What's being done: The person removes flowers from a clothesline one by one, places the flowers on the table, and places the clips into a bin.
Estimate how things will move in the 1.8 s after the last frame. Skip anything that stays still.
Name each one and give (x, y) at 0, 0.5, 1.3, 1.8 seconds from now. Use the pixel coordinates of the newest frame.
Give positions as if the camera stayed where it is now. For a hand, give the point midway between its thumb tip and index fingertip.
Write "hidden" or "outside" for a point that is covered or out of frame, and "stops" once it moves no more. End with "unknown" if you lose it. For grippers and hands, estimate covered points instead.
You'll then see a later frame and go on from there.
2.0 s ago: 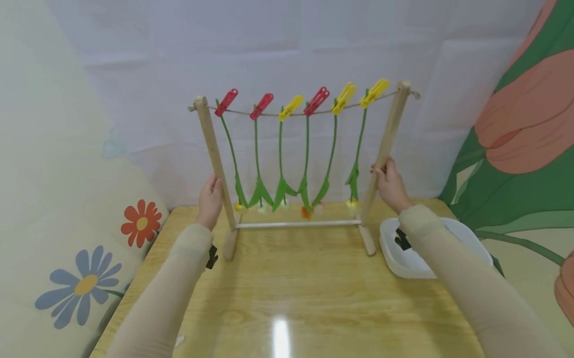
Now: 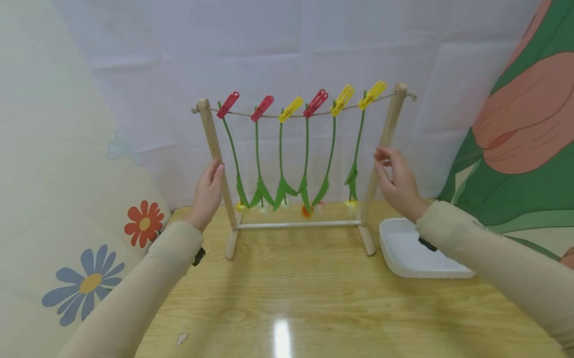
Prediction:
left hand: (221, 160) (226, 153) (232, 146) unknown
right hand: (382, 156) (362, 139) (313, 116) unknown

